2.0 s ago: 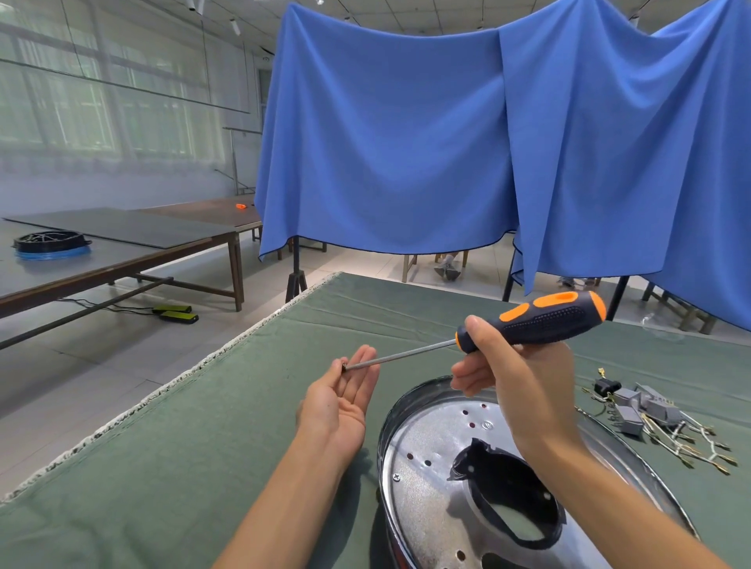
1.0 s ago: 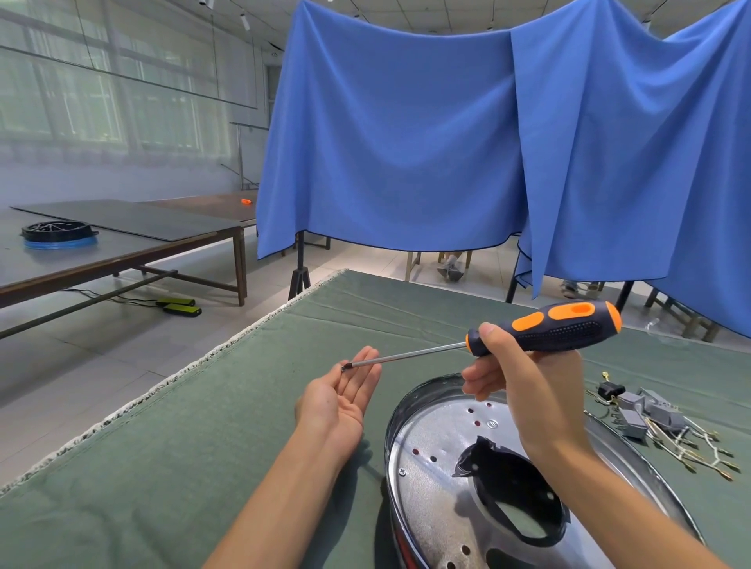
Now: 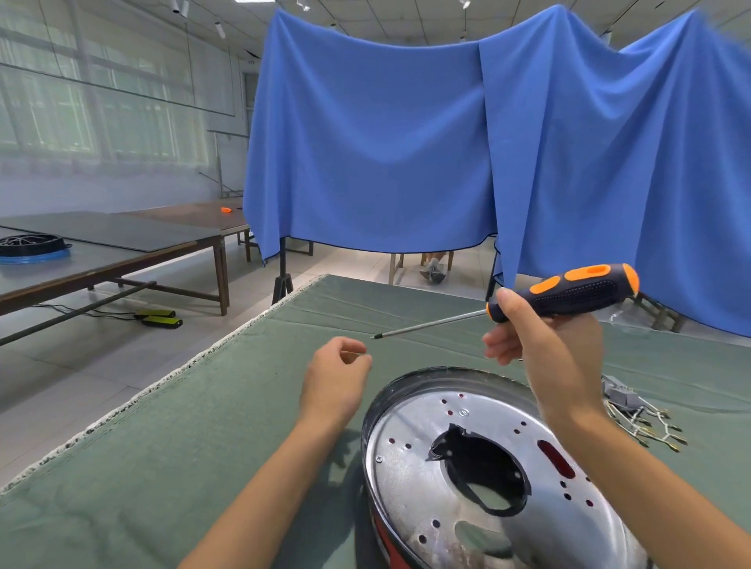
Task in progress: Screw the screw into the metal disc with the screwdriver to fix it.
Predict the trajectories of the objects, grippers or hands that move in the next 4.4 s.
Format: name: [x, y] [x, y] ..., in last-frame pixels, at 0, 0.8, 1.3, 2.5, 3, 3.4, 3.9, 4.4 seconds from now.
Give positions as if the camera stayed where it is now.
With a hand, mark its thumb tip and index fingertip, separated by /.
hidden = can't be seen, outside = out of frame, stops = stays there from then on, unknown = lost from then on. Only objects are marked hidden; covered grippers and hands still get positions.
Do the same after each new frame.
black and orange screwdriver: [544, 297] [617, 309] [613, 298] [605, 311] [639, 320] [637, 321] [643, 321] [645, 320]
metal disc with red base: [487, 472] [488, 476] [519, 436] [479, 346] [488, 350] stops
small screw: [375, 337] [470, 343] [449, 299] [415, 295] [424, 311] [425, 313] [427, 312] [423, 320]
left hand: [362, 353]/[364, 350] [447, 399]/[431, 376] [409, 369]/[410, 371] [389, 354]/[388, 357] [393, 352]/[393, 354] [399, 353]/[394, 353] stops
right hand: [499, 289]/[494, 311] [580, 300]/[574, 320] [566, 283]/[557, 289] [560, 295]/[549, 298] [590, 303]/[578, 312] [590, 303]/[577, 313] [595, 301]/[584, 310] [594, 304]/[585, 317]

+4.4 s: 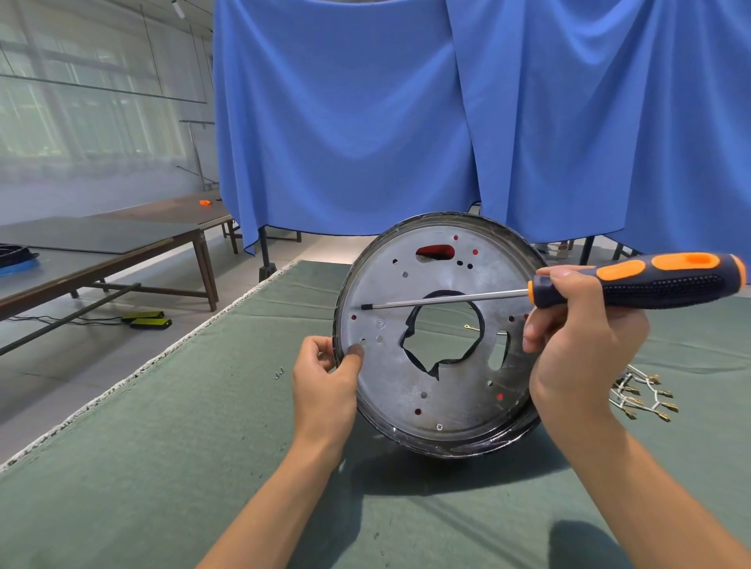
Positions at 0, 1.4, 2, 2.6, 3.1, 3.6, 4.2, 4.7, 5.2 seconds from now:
black and orange screwdriver: [613, 285] [593, 294] [583, 299] [580, 299] [560, 293] [522, 298] [395, 205] [372, 215] [374, 214]
metal disc with red base: [442, 334] [430, 323] [425, 323] [425, 323] [424, 322] [413, 323] [466, 388] [458, 434] [455, 427]
small screw: [358, 307] [349, 317] [348, 319] [347, 319] [346, 321] [334, 325] [356, 365] [355, 398] [359, 392]
left hand: [357, 340]/[347, 348] [350, 340]/[335, 354] [348, 341]/[332, 355] [350, 341]/[333, 356] [344, 348]/[331, 359] [341, 345]/[326, 362] [379, 384]/[357, 382] [369, 413]/[369, 410] [354, 374]/[367, 356]
right hand: [554, 270]/[541, 288] [534, 276]/[520, 295] [526, 280]/[509, 300] [523, 282]/[505, 298] [500, 274]/[491, 301] [438, 275]/[472, 311] [370, 258]/[380, 257] [347, 249]/[377, 254] [352, 245]/[352, 246]

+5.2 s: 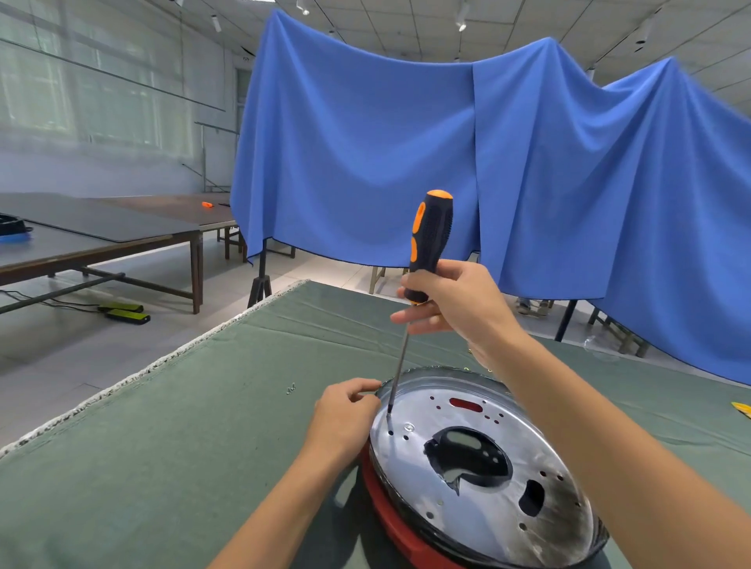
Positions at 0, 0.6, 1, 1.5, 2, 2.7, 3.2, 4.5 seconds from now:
black and orange screwdriver: [424, 260] [419, 263] [433, 262] [438, 262] [436, 256] [412, 275] [423, 273] [435, 290]
left hand: [372, 400]/[385, 385] [376, 402]/[402, 392] [378, 401]/[393, 385] [381, 395]/[386, 379] [406, 371]/[413, 372] [398, 382]/[411, 381] [382, 395]/[405, 379] [374, 401]/[389, 383]
right hand: [400, 283]/[399, 284] [381, 277]/[390, 289] [385, 275]/[425, 286] [389, 281]/[431, 300] [410, 264]/[417, 256] [395, 242]/[409, 199] [391, 218]/[425, 220] [430, 249]/[449, 250]

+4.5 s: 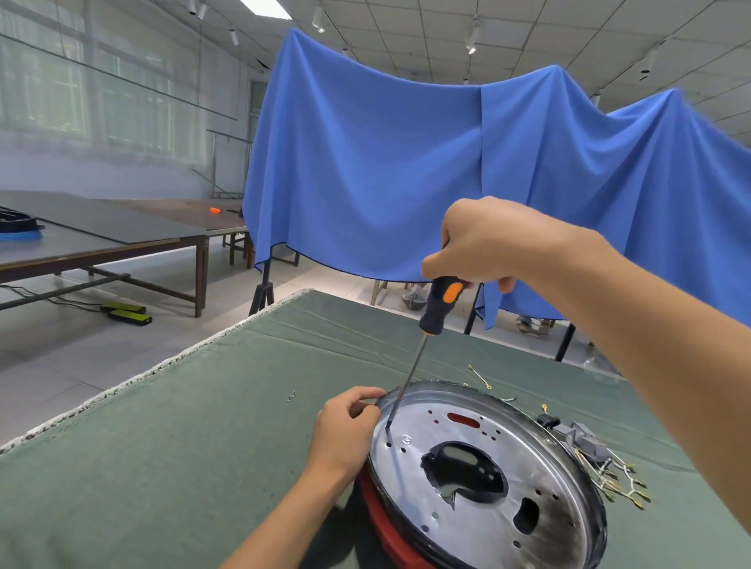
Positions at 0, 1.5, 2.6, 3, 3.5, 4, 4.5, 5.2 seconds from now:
black and orange screwdriver: [439, 305] [426, 295] [451, 267] [423, 383] [397, 410] [450, 361] [471, 372] [472, 374]
left hand: [375, 411]/[389, 395] [376, 412]/[389, 395] [380, 393]/[387, 383] [301, 391]/[308, 383] [288, 387]/[290, 389] [311, 386]/[316, 388] [315, 391]/[321, 384] [319, 386]/[329, 379]
right hand: [435, 265]/[454, 267] [420, 255]/[449, 246] [435, 275]/[447, 272] [419, 388]/[401, 368] [406, 415]/[383, 392] [449, 345]/[447, 345] [481, 346]/[466, 367] [479, 349]/[469, 368]

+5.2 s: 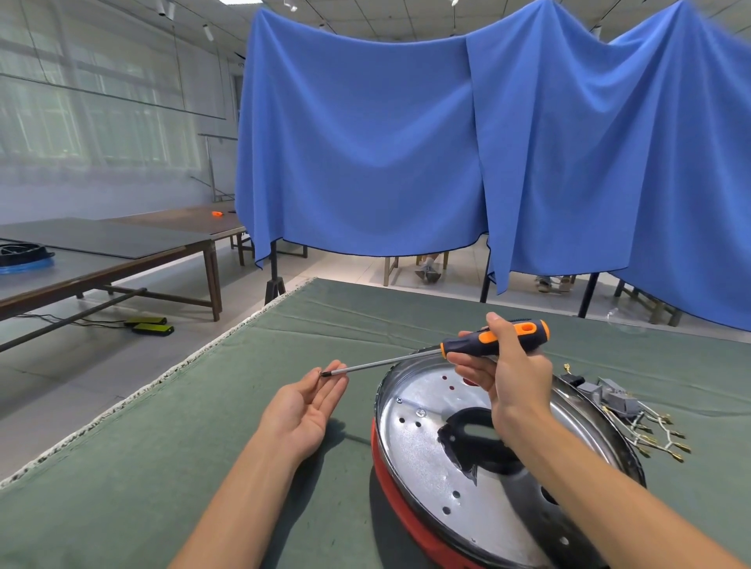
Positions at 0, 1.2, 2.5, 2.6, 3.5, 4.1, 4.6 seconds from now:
black and orange screwdriver: [479, 343] [465, 337] [460, 331] [457, 334] [593, 343] [584, 344] [592, 309]
metal disc with red base: [490, 452] [490, 452] [490, 452] [490, 452] [473, 444] [469, 448] [465, 397]
small screw: [322, 374] [320, 381] [313, 375] [311, 374] [410, 334] [406, 335] [400, 292]
left hand: [323, 374]/[332, 367] [323, 385]/[335, 381] [318, 376]/[330, 370] [316, 375]/[328, 369] [356, 410]/[365, 422] [378, 382]/[375, 396] [368, 384]/[363, 360]
right hand: [483, 315]/[475, 337] [464, 315]/[453, 329] [430, 333]/[434, 325] [429, 340]/[429, 327] [548, 335]/[555, 334] [542, 335]/[549, 334] [551, 293]/[552, 292]

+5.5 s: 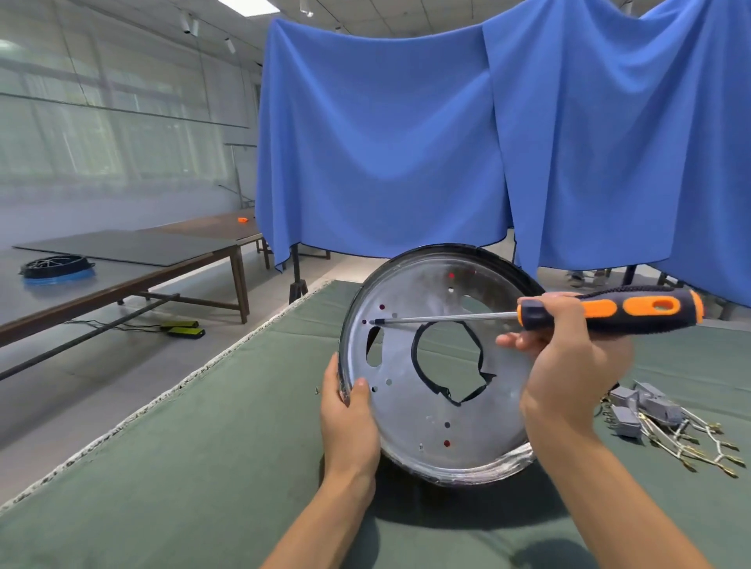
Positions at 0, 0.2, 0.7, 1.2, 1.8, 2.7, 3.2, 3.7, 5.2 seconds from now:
black and orange screwdriver: [589, 312] [590, 309] [589, 313] [610, 311] [613, 309] [602, 311] [600, 312] [557, 321] [397, 249]
metal disc with red base: [451, 363] [450, 362] [454, 362] [459, 363] [462, 366] [458, 365] [461, 365] [458, 365] [494, 460]
small screw: [371, 321] [372, 322] [368, 320] [382, 313] [390, 310] [379, 319] [382, 320] [384, 320] hidden
left hand: [357, 377]/[350, 349] [359, 378]/[368, 354] [364, 379]/[364, 353] [366, 374]/[364, 349] [367, 373]/[369, 352] [365, 375]/[359, 351] [367, 374]/[360, 349] [367, 374]/[361, 346] [390, 394]/[384, 443]
right hand: [546, 297]/[541, 306] [544, 296]/[538, 303] [538, 293]/[535, 301] [552, 287]/[540, 288] [557, 287]/[547, 287] [550, 290]/[536, 286] [546, 290]/[536, 286] [500, 296]/[502, 298] [387, 266]/[401, 263]

